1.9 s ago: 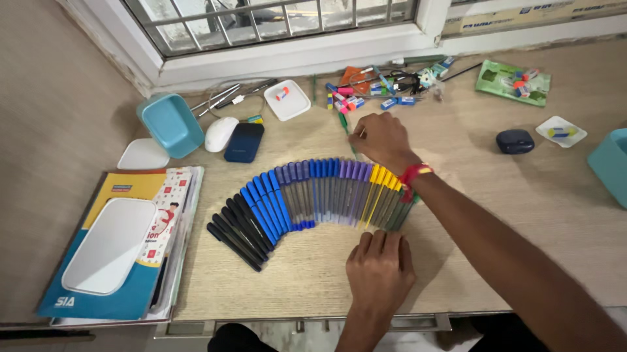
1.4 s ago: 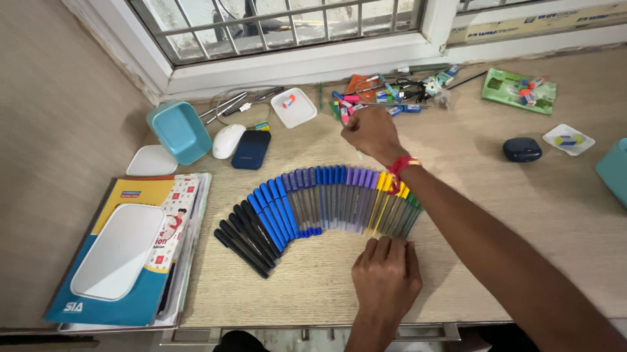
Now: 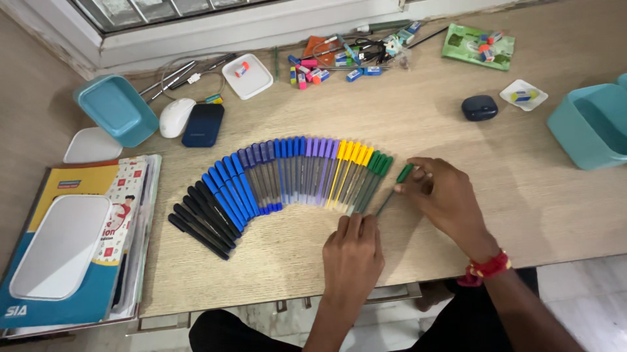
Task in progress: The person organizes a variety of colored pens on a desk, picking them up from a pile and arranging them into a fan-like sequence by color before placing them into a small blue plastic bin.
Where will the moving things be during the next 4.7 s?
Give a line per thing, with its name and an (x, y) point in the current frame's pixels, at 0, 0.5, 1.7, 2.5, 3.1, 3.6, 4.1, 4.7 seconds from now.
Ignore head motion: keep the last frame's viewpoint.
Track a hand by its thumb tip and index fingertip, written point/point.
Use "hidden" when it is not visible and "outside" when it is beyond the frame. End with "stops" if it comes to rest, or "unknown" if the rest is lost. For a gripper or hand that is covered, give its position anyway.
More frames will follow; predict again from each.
shallow turquoise plastic bin: (624, 80) (624, 80) hidden hidden outside (536, 151) (481, 171) (482, 172)
left hand: (374, 230)/(372, 227) (369, 225)/(367, 225) (404, 230)/(373, 191) (410, 232)/(385, 193) (438, 234)/(425, 207) (480, 246)/(457, 192) (466, 243)/(454, 196) (423, 235)/(403, 200)
right hand: (399, 189)/(410, 163) (390, 187)/(400, 158) (382, 198)/(378, 155) (620, 169)/outside outside (548, 233)/(534, 212) (485, 240)/(469, 210) (488, 227)/(495, 206)

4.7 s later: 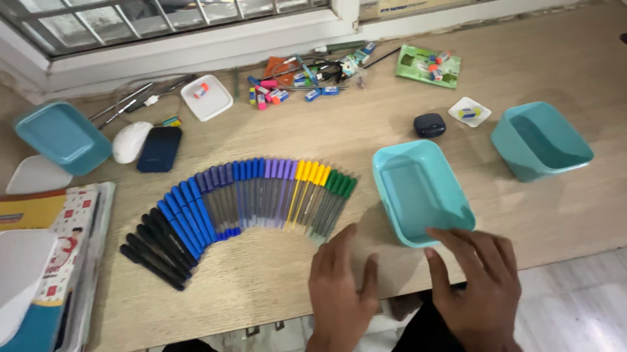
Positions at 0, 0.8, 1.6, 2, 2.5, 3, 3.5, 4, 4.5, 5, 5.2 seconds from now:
green-capped pen: (339, 209) (339, 209) (341, 213) (358, 206) (407, 175) (392, 193) stops
green-capped pen: (332, 206) (332, 206) (332, 206) (332, 206) (332, 206) (332, 206) (332, 206) (332, 206) (332, 206) (326, 207) (362, 175)
left hand: (372, 258)/(352, 224) (323, 274)/(316, 250) (315, 275)/(321, 253) (311, 271)/(342, 253) (377, 264)/(376, 253) (419, 261)/(410, 233) (415, 250)/(406, 229) (350, 237)/(341, 225) (339, 266)/(314, 253) (347, 270)/(320, 245) (357, 268)/(333, 241)
right hand: (429, 247)/(433, 227) (364, 183)/(352, 172) (363, 185)/(355, 171) (358, 180)/(357, 163) (403, 134)/(396, 119) (383, 169)/(382, 158) (386, 171)/(384, 163) (385, 159)/(381, 156) (350, 181)/(359, 180) (336, 171)/(348, 168) (380, 134)/(379, 133)

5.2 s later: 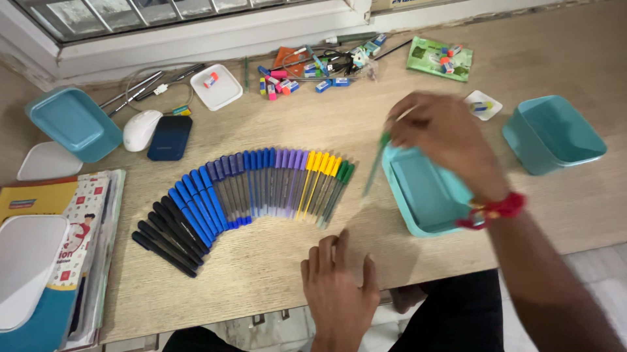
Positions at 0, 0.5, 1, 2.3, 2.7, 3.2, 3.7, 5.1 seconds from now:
green-capped pen: (376, 166) (411, 191) (411, 189) hidden hidden (407, 186) stops
green-capped pen: (337, 196) (337, 196) (337, 196) (346, 200) (398, 160) (427, 169) (414, 182) hidden
left hand: (369, 260)/(345, 232) (438, 264)/(420, 228) (436, 255)/(422, 225) (347, 232)/(347, 232) (415, 221)/(406, 196) (458, 243)/(438, 203) (440, 239)/(427, 214) (320, 229)/(317, 232)
right hand: (396, 125)/(394, 124) (404, 161)/(404, 157) (404, 161)/(403, 157) (344, 175)/(345, 168) (398, 115)/(392, 104) (421, 135)/(422, 123) (404, 155)/(412, 150) (342, 159)/(349, 158)

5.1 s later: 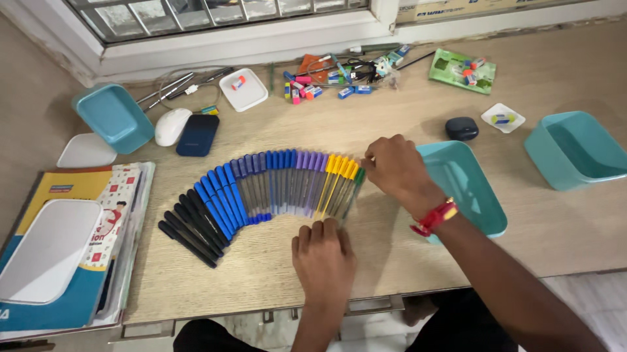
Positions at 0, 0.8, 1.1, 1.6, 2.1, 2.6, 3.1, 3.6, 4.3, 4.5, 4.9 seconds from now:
green-capped pen: (352, 197) (438, 160) (455, 173) (442, 188) (438, 192) stops
yellow-capped pen: (344, 194) (344, 194) (344, 194) (344, 194) (344, 194) (344, 194) (344, 194) (344, 194) (343, 187) (348, 177) (420, 155)
left hand: (339, 230)/(335, 233) (442, 227)/(432, 204) (493, 249)/(464, 212) (463, 254)/(451, 225) (459, 254)/(446, 233) (448, 245)/(439, 229) (328, 242)/(319, 234) (344, 252)/(322, 232) (360, 259)/(324, 229) (371, 254)/(332, 224) (434, 253)/(412, 210)
right hand: (363, 163)/(370, 163) (438, 123)/(439, 109) (449, 146)/(451, 135) (438, 166)/(440, 154) (434, 173)/(436, 160) (431, 156)/(436, 148) (366, 176)/(364, 159) (364, 178)/(359, 151) (351, 178)/(352, 154) (351, 169)/(355, 137) (418, 139)/(424, 93)

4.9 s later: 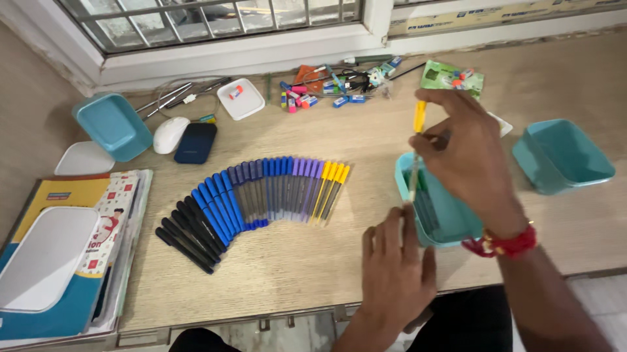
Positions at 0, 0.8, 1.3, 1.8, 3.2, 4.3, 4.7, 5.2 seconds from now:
yellow-capped pen: (415, 156) (452, 181) (442, 194) (438, 194) hidden (437, 196) stops
yellow-capped pen: (335, 195) (335, 195) (335, 195) (335, 195) (335, 195) (338, 202) (340, 202) (396, 163)
left hand: (431, 251)/(409, 209) (467, 267)/(451, 232) (456, 258)/(444, 228) (452, 257)/(441, 225) (456, 257)/(448, 224) (358, 264)/(320, 236) (372, 274)/(325, 239) (425, 261)/(393, 213)
right hand: (414, 141)/(419, 97) (451, 169)/(450, 136) (441, 187)/(437, 160) (439, 183)/(433, 165) (429, 171)/(425, 156) (355, 186)/(349, 161) (348, 184)/(352, 173) (397, 144)/(396, 136)

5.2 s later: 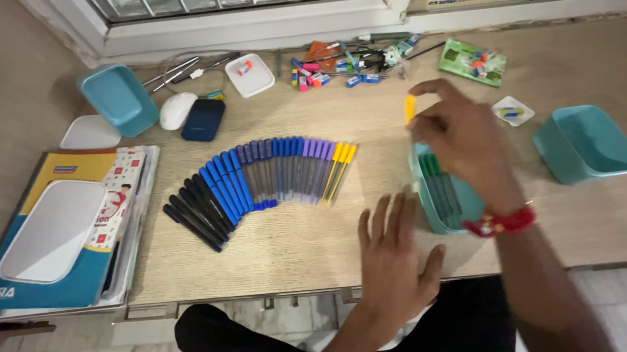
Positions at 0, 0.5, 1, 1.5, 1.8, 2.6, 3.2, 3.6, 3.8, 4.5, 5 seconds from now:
yellow-capped pen: (412, 147) (470, 170) (459, 179) (459, 180) stops
yellow-capped pen: (343, 175) (343, 175) (343, 175) (343, 175) (343, 175) (343, 175) (340, 180) (342, 178) (346, 167) (471, 160) (465, 178)
left hand: (439, 249)/(408, 198) (509, 249)/(462, 199) (504, 252)/(461, 212) (501, 247)/(471, 209) (501, 249)/(468, 210) (332, 229)/(317, 225) (350, 237)/(328, 225) (355, 242)/(325, 221) (365, 244)/(334, 216) (506, 250)/(469, 208) (516, 252)/(475, 202)
right hand: (415, 126)/(416, 117) (473, 155)/(470, 132) (466, 166)/(456, 147) (465, 170)/(456, 153) (461, 158)/(457, 144) (357, 163)/(355, 145) (354, 167)/(351, 150) (349, 159)/(352, 144) (351, 147)/(354, 131) (470, 131)/(474, 114) (471, 163)/(465, 146)

